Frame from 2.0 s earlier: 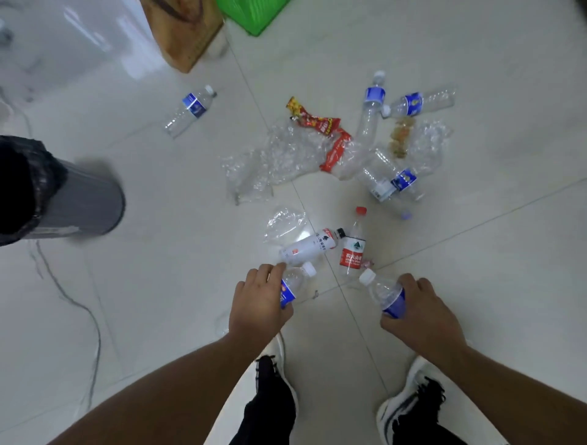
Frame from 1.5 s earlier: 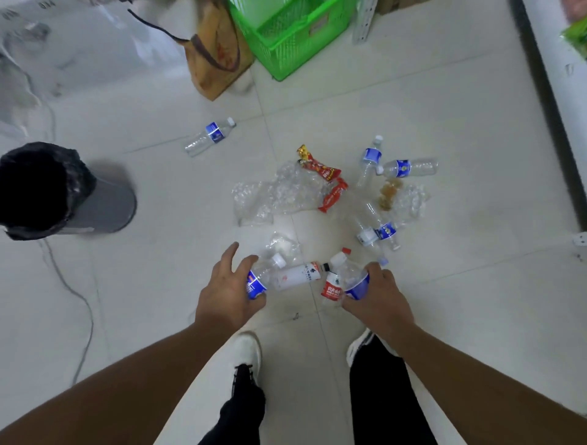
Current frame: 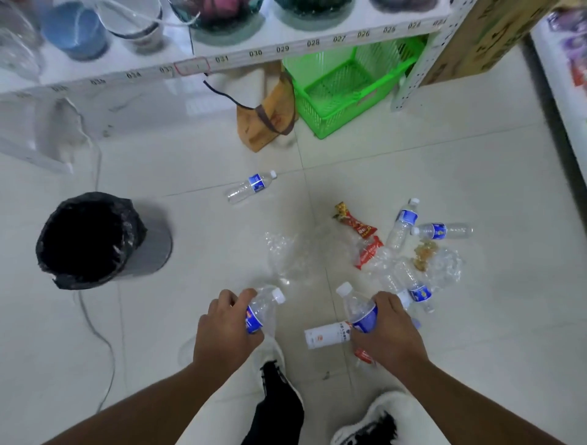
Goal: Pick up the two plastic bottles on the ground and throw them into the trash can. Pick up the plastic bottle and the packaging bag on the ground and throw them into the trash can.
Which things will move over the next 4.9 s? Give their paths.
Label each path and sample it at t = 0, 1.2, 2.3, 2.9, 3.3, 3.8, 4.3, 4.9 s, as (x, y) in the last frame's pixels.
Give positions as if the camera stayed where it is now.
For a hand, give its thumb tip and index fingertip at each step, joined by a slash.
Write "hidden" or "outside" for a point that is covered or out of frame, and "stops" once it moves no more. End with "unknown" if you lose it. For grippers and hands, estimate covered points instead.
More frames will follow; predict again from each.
clear bottle with blue label and white cap: (244, 323) (210, 282) outside (14, 277) hidden hidden hidden hidden
clear bottle with blue label and white cap: (369, 321) (295, 294) (107, 292) (43, 252) hidden hidden hidden hidden
small clear plastic wrapper: hidden (229, 287) hidden (5, 250) (67, 248) (50, 246) hidden hidden
large clear plastic bag: (292, 255) (277, 274) (131, 266) (81, 243) (125, 246) (117, 256) (103, 235) (103, 235)
left hand: (256, 337)/(252, 300) (224, 291)/(219, 266) (12, 327)/outside (22, 253)/(5, 249) (61, 244)/(58, 245) (39, 241)/(40, 235) (65, 255)/(77, 238) (203, 252)/(202, 228)
right hand: (351, 334)/(370, 309) (285, 303)/(295, 280) (84, 310)/(109, 274) (17, 245)/(50, 229) (75, 230)/(85, 228) (67, 226)/(80, 232) (135, 271)/(161, 263) (279, 311)/(309, 293)

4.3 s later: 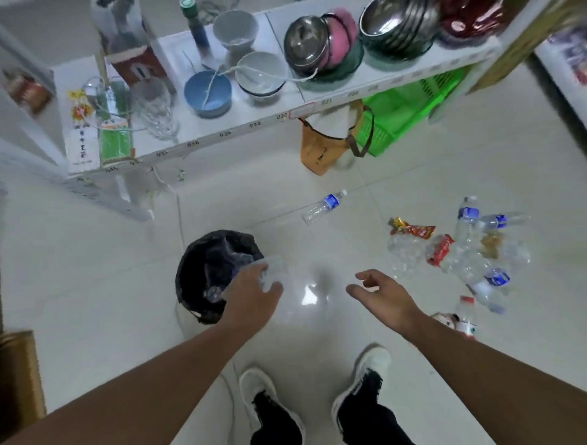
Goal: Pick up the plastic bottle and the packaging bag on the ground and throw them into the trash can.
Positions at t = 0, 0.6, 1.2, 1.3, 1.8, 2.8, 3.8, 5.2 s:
clear bottle with blue label and white cap: (324, 207) (324, 207) (324, 207) (324, 207) (324, 207) (324, 207) (333, 205) (205, 278)
crumpled clear plastic bag: (406, 252) (406, 252) (406, 252) (406, 252) (407, 247) (428, 227) (391, 231) (218, 251)
clear plastic film: hidden hidden hidden (338, 234) (325, 257) (332, 195) (318, 219) (218, 289)
red and yellow snack wrapper: (412, 229) (412, 229) (412, 229) (412, 229) (412, 229) (412, 229) (389, 244) (218, 271)
left hand: (277, 283)/(270, 269) (378, 263)/(362, 245) (336, 229)/(325, 214) (333, 238)/(324, 222) (328, 272)/(329, 252) (345, 201)/(343, 179) (339, 216)/(325, 204) (217, 279)/(197, 282)
right hand: (348, 286)/(354, 278) (471, 300)/(474, 284) (425, 256)/(437, 251) (411, 253)/(423, 248) (380, 259)/(397, 243) (421, 226)/(430, 217) (393, 236)/(400, 231) (198, 268)/(211, 264)

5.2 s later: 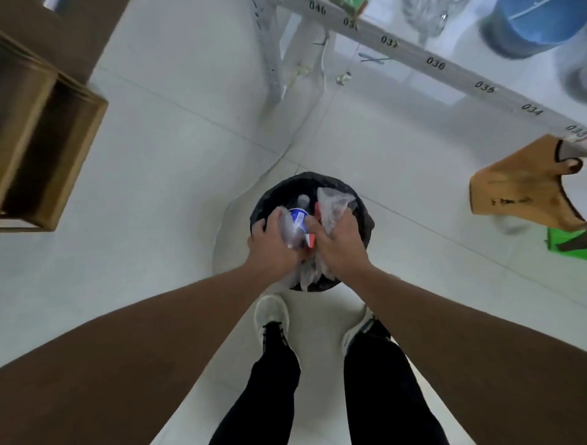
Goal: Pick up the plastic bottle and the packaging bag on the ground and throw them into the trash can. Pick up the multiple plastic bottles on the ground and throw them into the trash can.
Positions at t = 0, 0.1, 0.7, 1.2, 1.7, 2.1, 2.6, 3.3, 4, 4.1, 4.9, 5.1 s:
crumpled clear plastic bag: (332, 209) (326, 213) (336, 219) (341, 218) (342, 226) (342, 226) (342, 226) hidden hidden hidden hidden hidden
clear plastic film: (288, 234) (291, 232) (292, 240) (286, 242) (294, 239) (272, 226) (272, 226) hidden hidden hidden hidden hidden
red and yellow snack wrapper: (314, 229) (309, 241) (327, 244) (329, 235) (328, 234) (328, 234) (328, 234) hidden hidden hidden hidden hidden
white bottle with black cap: (417, 438) (417, 438) (417, 438) (417, 438) (417, 438) (417, 438) (417, 438) (417, 438) (417, 438) outside outside outside
clear bottle with red label and red cap: outside outside outside outside outside outside outside outside outside (424, 436) outside outside
left hand: (309, 241)/(283, 218) (310, 238)/(277, 210) (294, 233)/(280, 211) (284, 254)/(271, 236) (307, 245)/(300, 218) (344, 276)/(347, 242) (465, 427)/(470, 381) outside outside outside outside outside
right hand: (307, 216)/(317, 219) (300, 225)/(326, 218) (326, 235)/(335, 234) (336, 229)/(348, 231) (377, 243)/(386, 240) (431, 309)/(438, 300) outside outside outside outside outside outside

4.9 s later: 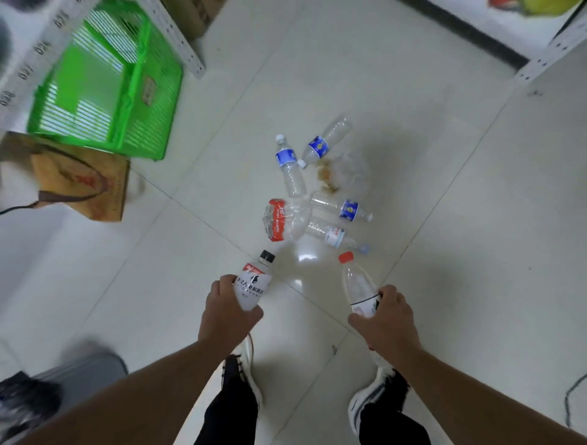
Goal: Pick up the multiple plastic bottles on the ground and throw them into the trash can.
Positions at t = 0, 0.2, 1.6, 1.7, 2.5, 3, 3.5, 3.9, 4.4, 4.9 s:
white bottle with black cap: (249, 286) (252, 280) (263, 236) (250, 237) outside hidden hidden hidden outside outside
clear bottle with red label and red cap: (362, 295) (369, 298) (356, 176) (362, 177) (314, 165) hidden hidden hidden outside outside
clear packaging bag with red band: (285, 219) (285, 219) (266, 221) (254, 221) (31, 218) hidden hidden hidden outside outside
clear bag with brown residue: (342, 173) (342, 173) (350, 166) (353, 165) (256, 163) hidden hidden hidden outside outside
left hand: (257, 314)/(240, 287) (259, 308)/(240, 279) (278, 239)/(253, 232) (265, 241)/(239, 236) (2, 275)/outside unknown
right hand: (352, 317)/(378, 300) (361, 325)/(386, 303) (340, 181)/(361, 167) (346, 182)/(367, 167) (211, 209)/(308, 143) unknown

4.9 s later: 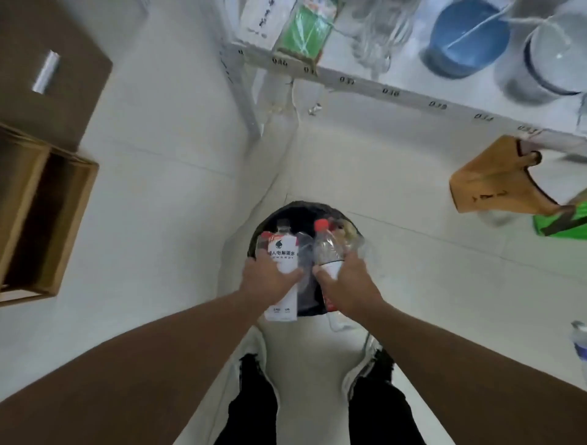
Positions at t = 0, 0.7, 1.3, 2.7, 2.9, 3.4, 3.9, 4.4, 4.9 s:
white bottle with black cap: (283, 273) (300, 268) (308, 282) stops
clear bag with brown residue: (345, 237) (334, 241) (340, 248) stops
left hand: (303, 268)/(269, 250) (294, 270)/(287, 255) (353, 346)/(345, 282) outside outside outside outside outside outside
right hand: (315, 266)/(340, 253) (336, 275)/(337, 277) (427, 418)/(452, 370) outside outside outside outside outside outside

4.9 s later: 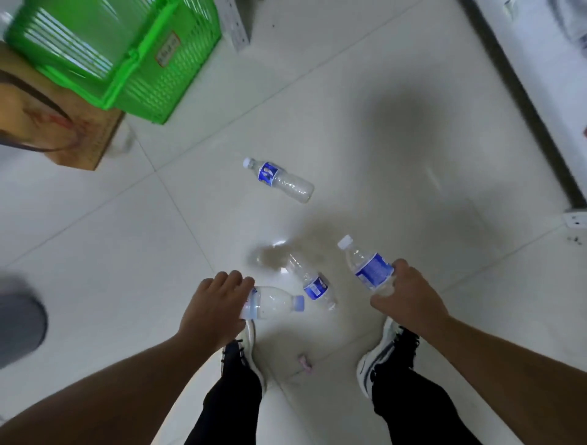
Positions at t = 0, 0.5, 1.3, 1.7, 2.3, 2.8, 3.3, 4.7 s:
clear bottle with pale label and blue cap: (260, 303) (246, 292) (271, 358) (266, 342) (237, 327) (166, 372) outside outside
clear bottle with blue label and white cap: (376, 273) (372, 304) outside (301, 392) (300, 368) (279, 428) outside outside
left hand: (232, 326)/(243, 297) (235, 326)/(228, 287) (253, 396)/(249, 355) (254, 368)/(251, 341) (230, 349)/(227, 326) (158, 412)/(149, 374) outside outside
right hand: (371, 301)/(390, 280) (358, 340)/(386, 314) outside (285, 415)/(307, 399) (289, 385)/(304, 379) outside outside outside

